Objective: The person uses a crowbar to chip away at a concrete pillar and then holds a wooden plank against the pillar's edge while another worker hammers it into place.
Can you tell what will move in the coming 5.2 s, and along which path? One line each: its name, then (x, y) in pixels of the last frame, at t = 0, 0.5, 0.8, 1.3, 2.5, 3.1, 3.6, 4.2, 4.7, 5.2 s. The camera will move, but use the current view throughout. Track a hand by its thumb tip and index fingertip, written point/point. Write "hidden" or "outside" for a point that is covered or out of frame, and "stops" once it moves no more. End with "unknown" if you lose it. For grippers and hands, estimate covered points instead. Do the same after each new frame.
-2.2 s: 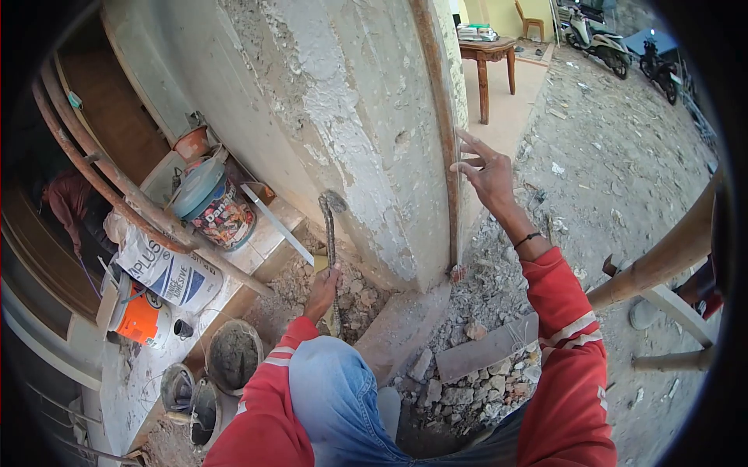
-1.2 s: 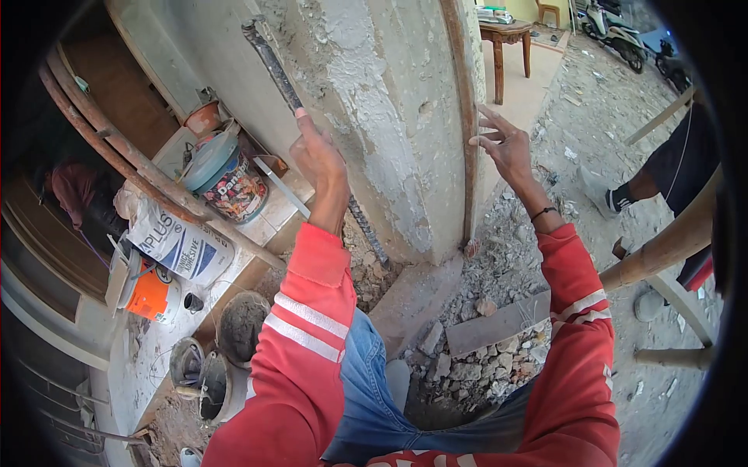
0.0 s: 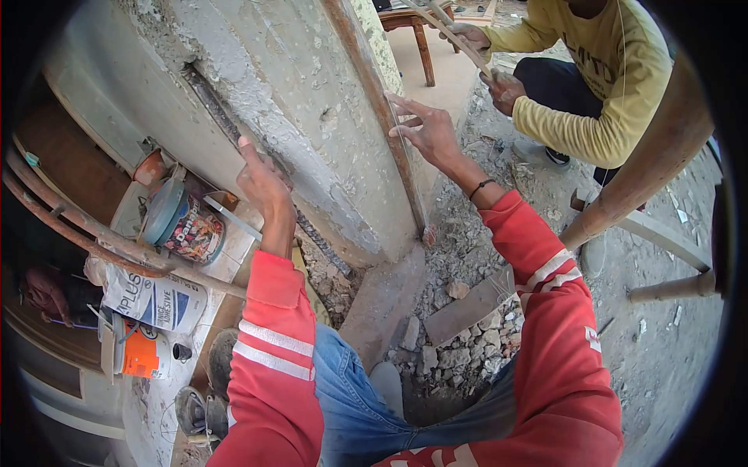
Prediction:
left hand: (239, 139)/(263, 171) (274, 127)/(275, 165) (276, 127)/(270, 167) (273, 127)/(276, 164) (275, 125)/(281, 163) stops
right hand: (393, 134)/(389, 92) (393, 134)/(387, 95) (392, 131)/(386, 95) (391, 133)/(385, 92) (399, 134)/(386, 96) (400, 132)/(387, 96) (407, 123)/(387, 97) (404, 132)/(389, 95) (408, 126)/(388, 95) (406, 126)/(386, 95)

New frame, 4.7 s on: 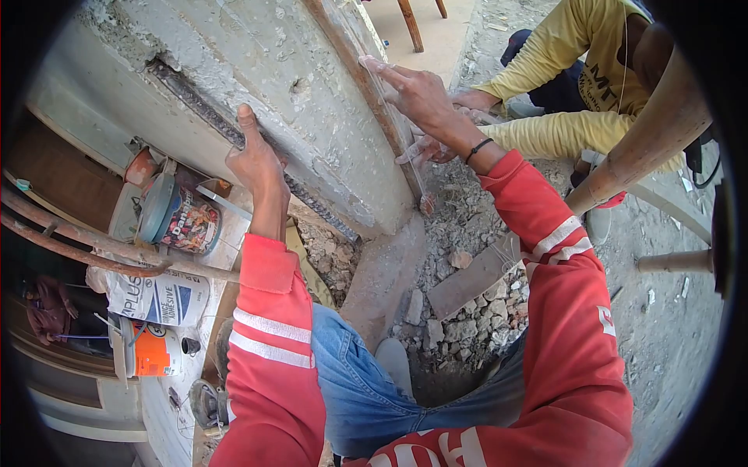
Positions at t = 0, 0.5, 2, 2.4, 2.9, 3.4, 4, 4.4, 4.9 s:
right hand: (391, 90)/(365, 59) (389, 90)/(364, 59) (384, 102)/(363, 60) (390, 97)/(365, 60) (390, 93)/(365, 60) (382, 108)/(361, 62) stops

